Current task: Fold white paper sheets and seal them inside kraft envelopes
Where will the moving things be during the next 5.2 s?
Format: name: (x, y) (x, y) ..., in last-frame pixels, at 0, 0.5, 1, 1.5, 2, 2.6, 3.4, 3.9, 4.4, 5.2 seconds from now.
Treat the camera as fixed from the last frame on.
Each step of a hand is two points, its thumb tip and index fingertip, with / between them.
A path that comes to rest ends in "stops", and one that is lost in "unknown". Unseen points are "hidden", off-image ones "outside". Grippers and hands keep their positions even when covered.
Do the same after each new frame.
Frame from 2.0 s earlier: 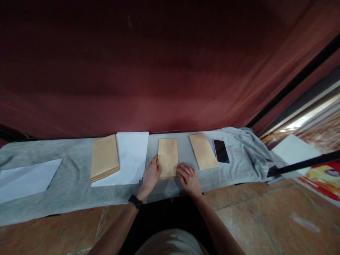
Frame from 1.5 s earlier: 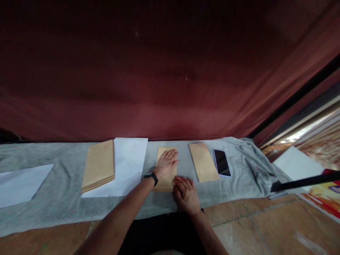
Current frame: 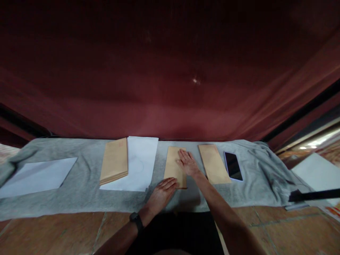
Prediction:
kraft paper envelope: (176, 167) (176, 167) (176, 167) (176, 166) (175, 166) (176, 167) (176, 165) (184, 169) (177, 169) (177, 170)
left hand: (173, 191)/(179, 186) (174, 192)/(179, 187) (173, 191)/(179, 188) (171, 187)/(175, 183) (170, 185)/(174, 183) (172, 196)/(173, 185) (171, 183)/(171, 172) (180, 184)/(176, 174) (169, 186)/(167, 175) (184, 162)/(186, 154)
right hand: (179, 161)/(178, 152) (169, 165)/(167, 157) (172, 177)/(164, 176) (182, 188)/(177, 185) (177, 197)/(174, 187) (183, 199)/(180, 187) (179, 190)/(179, 182) (185, 186)/(184, 190) (185, 195)/(182, 187) (185, 197)/(181, 186)

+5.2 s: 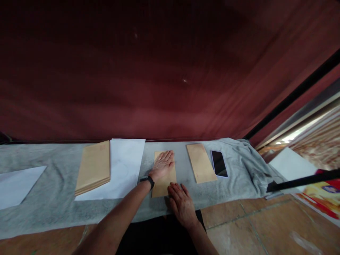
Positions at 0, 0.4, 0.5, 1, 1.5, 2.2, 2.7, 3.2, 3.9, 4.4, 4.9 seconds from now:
left hand: (172, 163)/(174, 155) (174, 170)/(177, 161) (174, 173)/(177, 164) (173, 186)/(177, 175) (169, 214)/(174, 196) (170, 216)/(175, 196) (171, 217)/(174, 197) (171, 218)/(173, 199) (167, 218)/(167, 197) (177, 179)/(176, 167) (178, 176)/(177, 165)
right hand: (172, 199)/(168, 188) (173, 199)/(168, 189) (173, 199)/(168, 190) (175, 198)/(170, 193) (172, 193)/(167, 185) (161, 167)/(159, 159) (164, 178)/(159, 170) (169, 192)/(164, 181) (177, 208)/(171, 195) (180, 203)/(173, 195) (179, 202)/(173, 196)

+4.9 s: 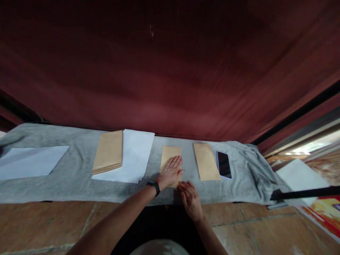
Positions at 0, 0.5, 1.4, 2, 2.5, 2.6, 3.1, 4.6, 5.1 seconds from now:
left hand: (182, 171)/(182, 160) (179, 182)/(183, 173) (171, 207)/(176, 186) (162, 204)/(166, 186) (167, 195)/(170, 181) (171, 189)/(173, 176) (180, 167)/(180, 156) (172, 208)/(177, 189) (172, 210)/(176, 190)
right hand: (183, 194)/(177, 187) (183, 194)/(178, 187) (175, 200)/(175, 186) (176, 197)/(177, 184) (174, 196)/(175, 182) (174, 195)/(175, 182) (175, 194)/(175, 182) (179, 197)/(176, 186) (181, 199)/(178, 187)

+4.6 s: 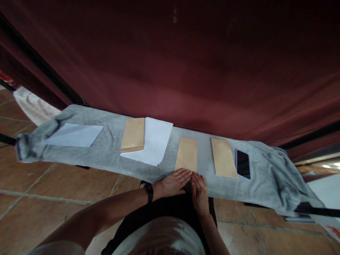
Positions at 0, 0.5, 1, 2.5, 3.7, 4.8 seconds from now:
kraft paper envelope: (186, 155) (186, 155) (186, 155) (190, 149) (191, 155) (191, 157)
left hand: (186, 193)/(192, 177) (186, 194)/(191, 178) (186, 193)/(187, 178) (188, 169)/(191, 168) (191, 187)/(195, 173) (185, 186)/(191, 173)
right hand: (193, 185)/(191, 174) (195, 187)/(193, 176) (197, 187)/(195, 177) (202, 175)/(199, 169) (198, 174)/(198, 170) (186, 187)/(191, 174)

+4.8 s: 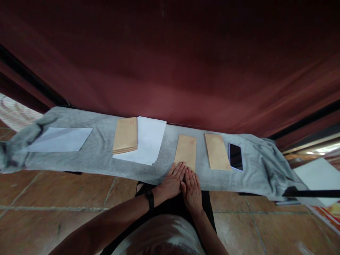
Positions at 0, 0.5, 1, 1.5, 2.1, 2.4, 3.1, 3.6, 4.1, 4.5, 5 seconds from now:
left hand: (182, 182)/(187, 169) (181, 185)/(179, 167) (188, 165)/(188, 153) (193, 153)/(193, 142) (196, 154)/(197, 146) (195, 159)/(196, 150) (192, 170)/(196, 161) (186, 172)/(192, 165) (179, 169)/(180, 159) (176, 167)/(178, 157) (178, 167)/(174, 152)
right hand: (182, 183)/(186, 171) (187, 182)/(189, 171) stops

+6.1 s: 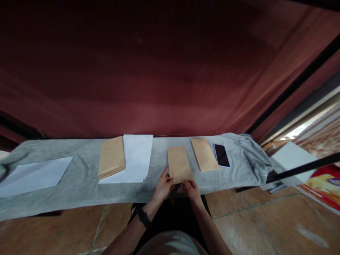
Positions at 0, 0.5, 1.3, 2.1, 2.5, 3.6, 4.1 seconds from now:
left hand: (175, 180)/(169, 168) (168, 180)/(169, 173) (184, 162)/(184, 153) (183, 170)/(185, 161) (181, 175)/(184, 166) (177, 199)/(182, 185) (173, 201)/(177, 186)
right hand: (185, 178)/(183, 180) (182, 188)/(180, 178) (182, 188)/(180, 177) (182, 189)/(180, 178) (183, 190)/(179, 180) (189, 194)/(184, 183) (192, 194)/(187, 183)

